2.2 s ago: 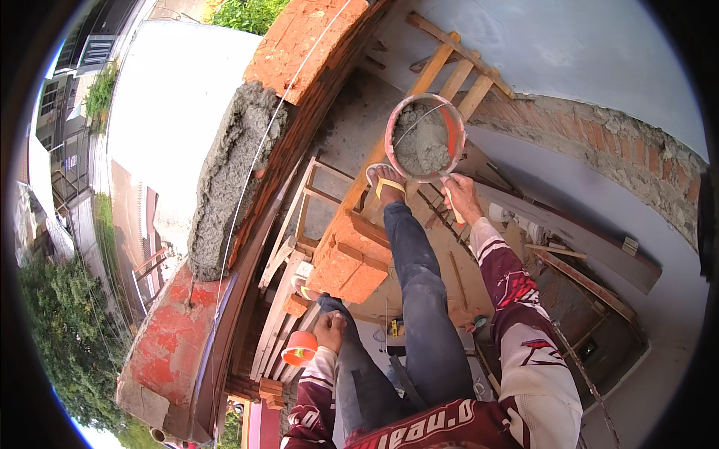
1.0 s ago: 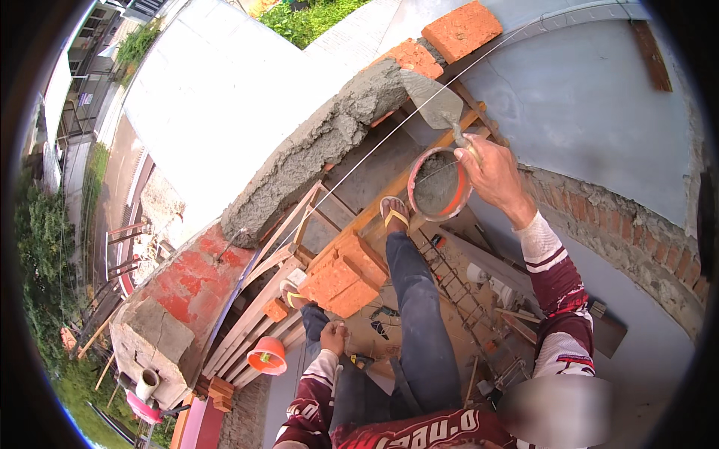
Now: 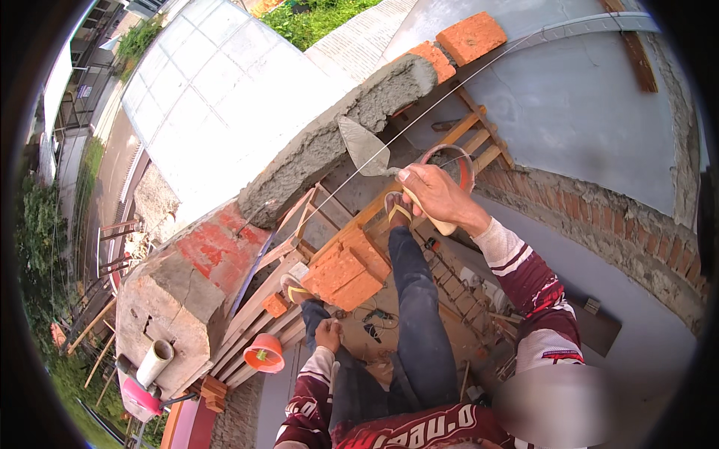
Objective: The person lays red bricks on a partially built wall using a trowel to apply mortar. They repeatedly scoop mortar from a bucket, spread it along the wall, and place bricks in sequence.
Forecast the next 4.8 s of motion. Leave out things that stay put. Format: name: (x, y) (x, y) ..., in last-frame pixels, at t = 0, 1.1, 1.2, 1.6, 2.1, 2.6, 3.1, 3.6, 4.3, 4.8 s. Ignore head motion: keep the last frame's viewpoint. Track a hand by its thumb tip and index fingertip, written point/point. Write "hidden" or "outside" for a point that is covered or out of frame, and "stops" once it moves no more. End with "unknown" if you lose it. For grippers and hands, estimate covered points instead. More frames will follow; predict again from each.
wooden-handled trowel: (384, 168) (304, 245) (322, 256) (468, 196) (459, 209) (428, 206) (437, 200) (425, 204) (469, 137) (461, 118)
right hand: (408, 169)/(410, 187) (321, 236)/(299, 250) (345, 249)/(323, 261) (465, 211)/(471, 207) (461, 216)/(465, 209) (430, 213)/(430, 213) (436, 208)/(442, 205) (427, 205)/(423, 213) (463, 150)/(455, 146) (455, 124)/(445, 120)

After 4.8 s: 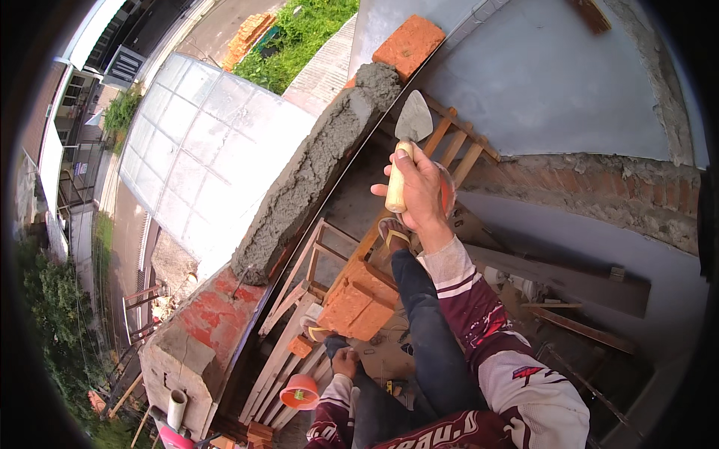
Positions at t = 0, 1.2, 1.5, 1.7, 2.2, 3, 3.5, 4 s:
wooden-handled trowel: (406, 140) (415, 128) (396, 134) (385, 156) (391, 118) (373, 210) (439, 179) (449, 186)
left hand: (351, 348)/(353, 349) (347, 351)/(348, 352) (345, 353)/(347, 354) (346, 352)/(348, 353) (348, 351)/(350, 353) (351, 350)/(352, 352) (451, 332)/(429, 311) (396, 231)/(388, 229)
right hand: (399, 149)/(392, 147) (413, 140)/(407, 143) (390, 150)/(390, 147) (385, 172)/(379, 169) (383, 140)/(382, 132) (399, 225)/(389, 226) (434, 194)/(435, 194) (450, 205)/(453, 199)

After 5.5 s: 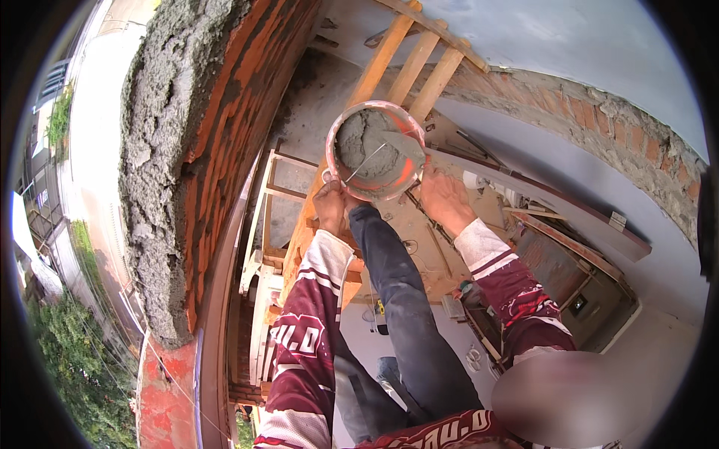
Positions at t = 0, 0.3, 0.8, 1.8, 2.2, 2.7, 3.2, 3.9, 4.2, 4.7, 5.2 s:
wooden-handled trowel: (420, 159) (396, 175) (378, 183) (385, 172) (391, 178) (379, 174) (376, 185) (423, 138) outside (364, 26) (260, 20)
orange mortar bucket: (376, 150) (376, 146) (376, 146) (372, 148) (368, 151) (368, 153) (371, 152) (365, 175) stops
left hand: (336, 175)/(345, 180) (341, 171)/(348, 177) (333, 171)/(341, 182) (337, 170)/(342, 177) (331, 181)/(336, 180) (341, 184)/(343, 174) (338, 185)/(342, 179) (309, 306)/(311, 302) (310, 319)/(312, 313) (327, 318)/(327, 310) (325, 327)/(326, 319)
right hand: (417, 182)/(424, 177) (399, 185)/(403, 180) (385, 187)/(381, 198) (390, 185)/(398, 179) (396, 193)/(398, 176) (384, 189)/(391, 182) (379, 194)/(382, 194) (431, 171)/(423, 173) outside (404, 51)/(347, 68) (295, 22)/(250, 68)

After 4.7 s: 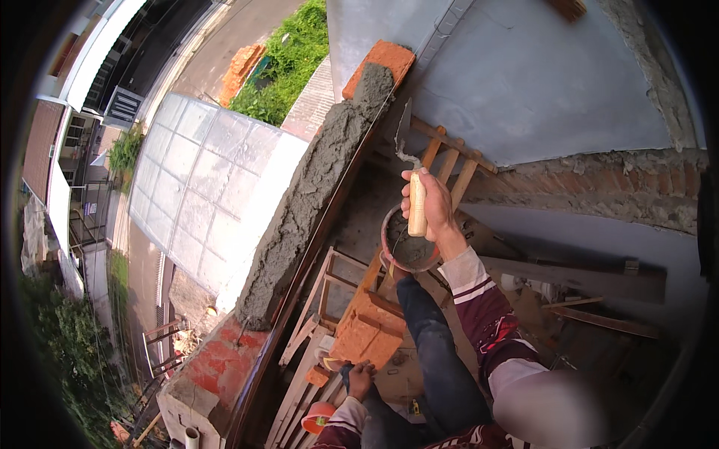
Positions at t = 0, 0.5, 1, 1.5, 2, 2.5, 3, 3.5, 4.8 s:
wooden-handled trowel: (408, 157) (370, 151) (380, 132) (447, 274) (436, 260) (412, 262) (384, 346) (423, 310) (416, 331)
orange mortar bucket: (410, 239) (410, 239) (410, 239) (410, 239) (415, 225) (415, 239) (405, 370) (399, 411) (416, 332)
left hand: (369, 365)/(370, 361) (366, 373)/(368, 369) (369, 372)/(371, 369) (383, 326)/(380, 321) (398, 250)/(391, 255) (379, 273)/(371, 281) (340, 326)/(339, 327) (344, 335)/(344, 322) (351, 319)/(349, 320)
right hand: (423, 167)/(401, 176) (383, 154)/(363, 170) (388, 134)/(395, 155) (454, 284)/(457, 284) (439, 268)/(438, 263) (420, 274)/(423, 264) (395, 356)/(397, 349) (426, 345)/(426, 328) (426, 346)/(426, 350)

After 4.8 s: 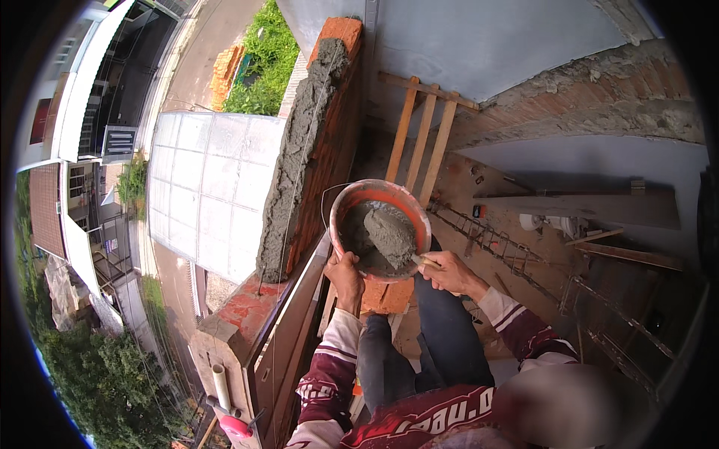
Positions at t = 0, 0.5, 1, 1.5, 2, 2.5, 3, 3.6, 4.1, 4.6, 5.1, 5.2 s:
wooden-handled trowel: (410, 255) (372, 89) (351, 45) (375, 60) (354, 39) (421, 177) (402, 228) (409, 201) (415, 197) (360, 31) (376, 51) (367, 51)
orange mortar bucket: (380, 230) (367, 246) (375, 263) (371, 241) (373, 255) (366, 214) (367, 143) (377, 123) (373, 172) (366, 254) (366, 293) (365, 295)
left hand: (352, 254)/(350, 254) (357, 292)/(356, 292) (368, 315)/(363, 307) (367, 297)/(369, 296) (369, 306)/(367, 297) (370, 265)/(364, 253) (364, 206)/(362, 212) (362, 192)/(355, 198) (358, 229)/(357, 229) (363, 305)/(361, 299) (365, 335)/(363, 332) (364, 335)/(360, 333)
right hand: (421, 267)/(424, 273) (375, 97)/(375, 106) (361, 43)/(338, 51) (378, 67)/(382, 82) (354, 38)/(359, 55) (436, 191)/(444, 188) (410, 229)/(413, 226) (418, 211)/(422, 210) (434, 198)/(443, 209) (384, 39)/(381, 35) (388, 53)/(397, 57) (382, 53)/(393, 58)

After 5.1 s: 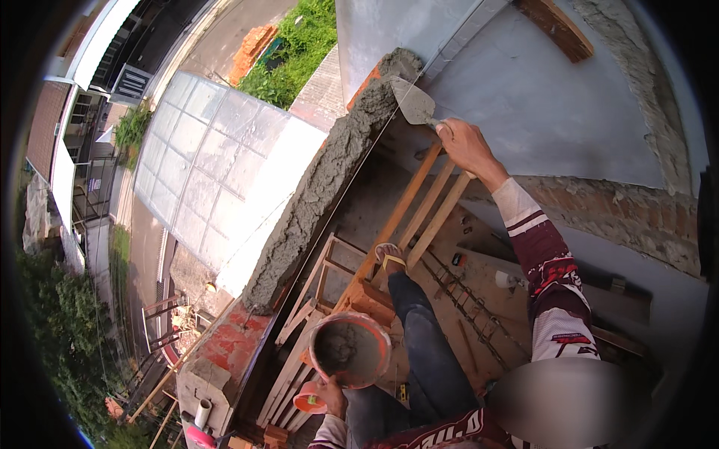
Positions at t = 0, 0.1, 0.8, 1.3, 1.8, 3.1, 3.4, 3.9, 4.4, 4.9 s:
wooden-handled trowel: (428, 118) (419, 114) (401, 138) (414, 105) (451, 121) (431, 189) (441, 139) (422, 109) (391, 154) (391, 188)
right hand: (440, 126)/(446, 131) (434, 124)/(441, 130) (413, 134)/(419, 150) (424, 113)/(433, 112) (466, 140)/(474, 140) (440, 216)/(443, 202) (437, 158)/(448, 149) (408, 126)/(420, 120) (378, 177)/(385, 173) (387, 209)/(392, 208)

